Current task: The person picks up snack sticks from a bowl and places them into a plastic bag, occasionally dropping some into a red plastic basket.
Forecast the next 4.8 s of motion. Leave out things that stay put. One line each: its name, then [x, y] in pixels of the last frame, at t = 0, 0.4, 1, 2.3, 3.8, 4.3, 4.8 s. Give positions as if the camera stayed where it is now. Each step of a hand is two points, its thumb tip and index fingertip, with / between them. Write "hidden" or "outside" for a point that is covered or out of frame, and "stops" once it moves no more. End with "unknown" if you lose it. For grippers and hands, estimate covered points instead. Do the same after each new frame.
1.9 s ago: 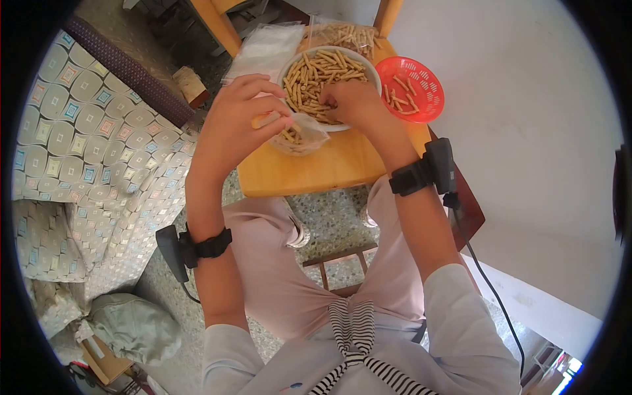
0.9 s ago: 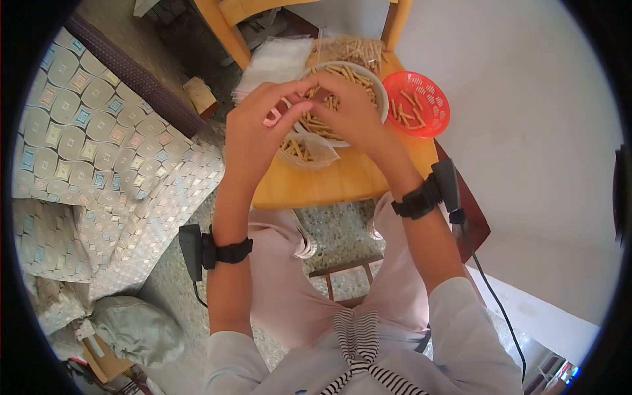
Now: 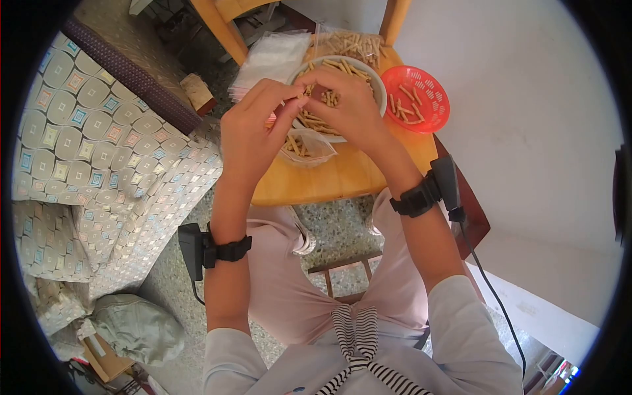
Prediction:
tan snack stick: hidden hidden hidden hidden [295, 82] [292, 98] [306, 91]
left hand: [302, 101]/[299, 93] [295, 94]/[293, 87] [295, 100]/[293, 85] [299, 125]/[296, 115] [283, 92]/[282, 79] [296, 104]/[298, 87] [305, 103]/[301, 91]
right hand: [300, 104]/[297, 90] [299, 100]/[298, 88] [303, 100]/[299, 86] [329, 123]/[331, 117] [312, 89]/[308, 79] [299, 108]/[293, 94] [311, 104]/[311, 97]

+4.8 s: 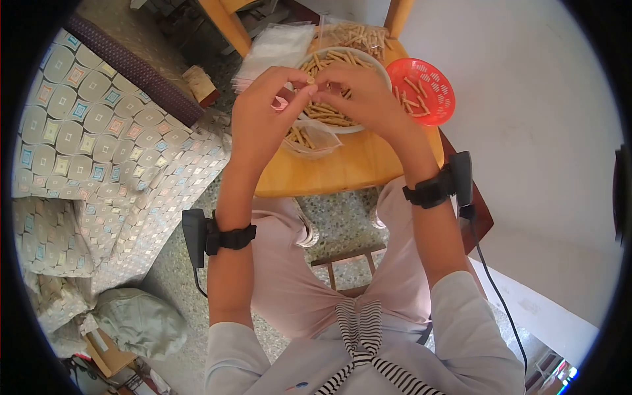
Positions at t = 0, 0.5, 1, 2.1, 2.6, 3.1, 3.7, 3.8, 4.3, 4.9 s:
tan snack stick: hidden hidden [304, 81] [314, 85] [300, 78] [284, 75] [300, 106] [303, 112] [315, 137] hidden
left hand: [310, 93]/[306, 81] [303, 139]/[301, 130] [293, 94]/[291, 78] [311, 96]/[306, 83] [301, 92]/[297, 81] [291, 88]/[287, 78] [305, 135]/[309, 126] [308, 138]/[312, 129] [298, 137]/[304, 129] [295, 93]/[287, 67]
right hand: [316, 94]/[316, 87] [339, 103]/[339, 94] [315, 80]/[317, 70] [307, 96]/[308, 83] [310, 79]/[309, 66] [311, 78]/[309, 73] [341, 111]/[346, 99] [341, 107]/[347, 99] [342, 84]/[348, 84] [318, 72]/[315, 59]

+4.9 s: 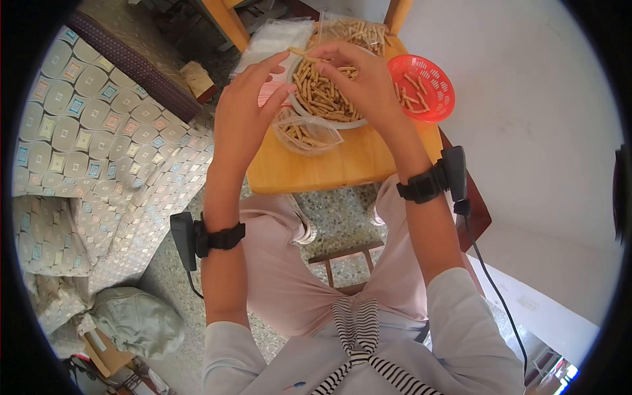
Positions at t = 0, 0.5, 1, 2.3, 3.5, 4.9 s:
tan snack stick: [304, 55] [298, 74] [299, 77] hidden hidden hidden
left hand: [295, 88]/[288, 61] [299, 82]/[295, 69] [296, 87]/[289, 76] [308, 126]/[304, 116] [306, 87]/[304, 78] [316, 135]/[316, 121]
right hand: [319, 67]/[316, 53] [309, 81]/[303, 68] [308, 79]/[304, 68] [341, 91]/[342, 82] [308, 84]/[306, 72] [327, 105]/[326, 94]

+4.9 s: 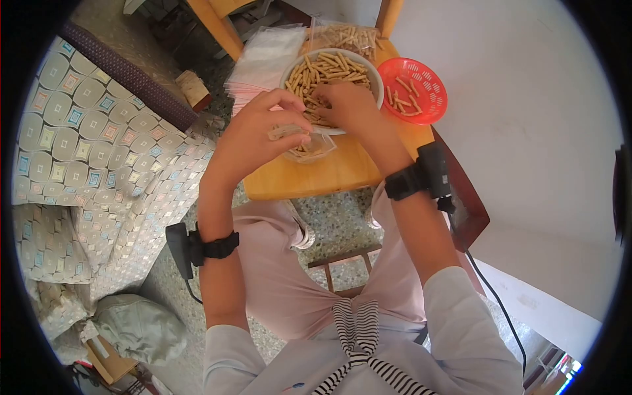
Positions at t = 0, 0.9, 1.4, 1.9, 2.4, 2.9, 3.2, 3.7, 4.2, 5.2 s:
open clear zip bag partly filled with snack sticks: [303, 143] [303, 143] [303, 143] [303, 143] [303, 143] [306, 133] [307, 133] [306, 135] [291, 131] [298, 140]
tan snack stick: hidden [290, 91] [284, 89] [297, 82] [299, 77] [306, 120] hidden hidden hidden hidden
left hand: [307, 141]/[307, 128] [297, 102]/[292, 93] [292, 95]/[289, 86] [291, 94]/[288, 80] [282, 86]/[281, 80] [294, 132]/[295, 120] [300, 127]/[298, 117] [289, 123]/[291, 117] [259, 115]/[264, 117] [285, 98]/[286, 83]
right hand: [320, 111]/[318, 100] [291, 102]/[289, 89] [293, 99]/[292, 91] [307, 85]/[304, 75] [316, 78]/[311, 69] [317, 119]/[316, 120] [310, 110]/[307, 109] [329, 123]/[330, 114] [327, 123]/[321, 118] [301, 88]/[300, 76]

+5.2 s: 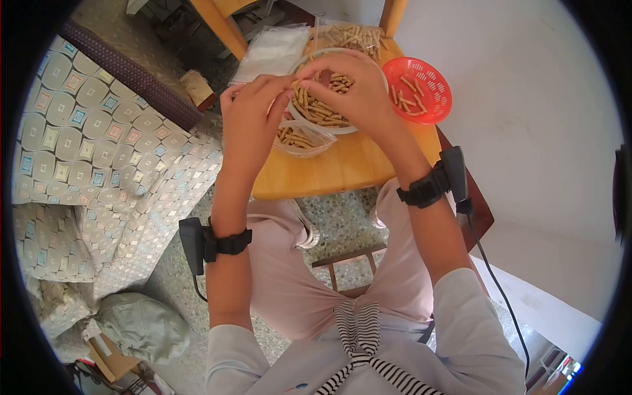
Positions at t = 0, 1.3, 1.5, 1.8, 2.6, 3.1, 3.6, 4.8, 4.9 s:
left hand: [289, 98]/[290, 82] [293, 91]/[295, 76] [298, 95]/[301, 81] [302, 99]/[306, 84] [297, 103]/[298, 92] [303, 105]/[301, 94] [294, 140]/[300, 130] [289, 100]/[287, 85] [294, 104]/[290, 85]
right hand: [306, 88]/[304, 76] [307, 86]/[303, 77] [303, 95]/[296, 83] [302, 99]/[292, 89] [305, 94]/[301, 81] [306, 91]/[308, 78] [338, 110]/[335, 99] [308, 98]/[306, 90] [302, 89]/[300, 81]

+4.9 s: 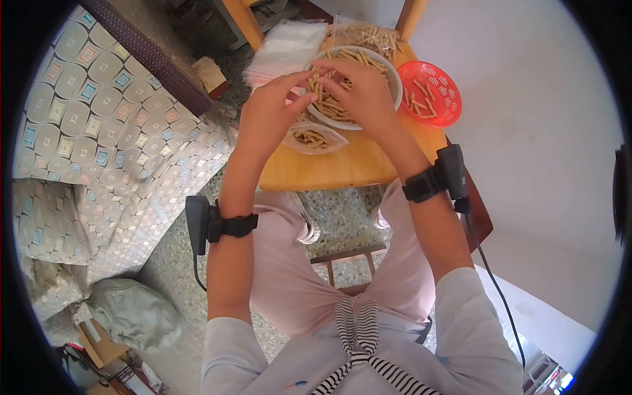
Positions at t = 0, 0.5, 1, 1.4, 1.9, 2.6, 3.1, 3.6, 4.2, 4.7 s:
tan snack stick: [313, 78] [299, 68] [315, 74] [321, 68] [310, 79] [318, 81] hidden hidden hidden hidden
left hand: [311, 97]/[308, 78] [289, 74]/[290, 62] [319, 82]/[310, 75] [309, 80]/[305, 71] [318, 91]/[317, 74] [320, 91]/[317, 80] [313, 153]/[321, 143] [311, 111]/[313, 105] [316, 94]/[314, 74] [322, 93]/[318, 81]
right hand: [321, 82]/[319, 75] [316, 87]/[314, 75] [312, 89]/[310, 78] [330, 72]/[331, 59] [317, 90]/[312, 69] [315, 98]/[310, 84] [339, 116]/[338, 103] [335, 111]/[334, 105] [314, 92]/[314, 81] [316, 95]/[311, 81]

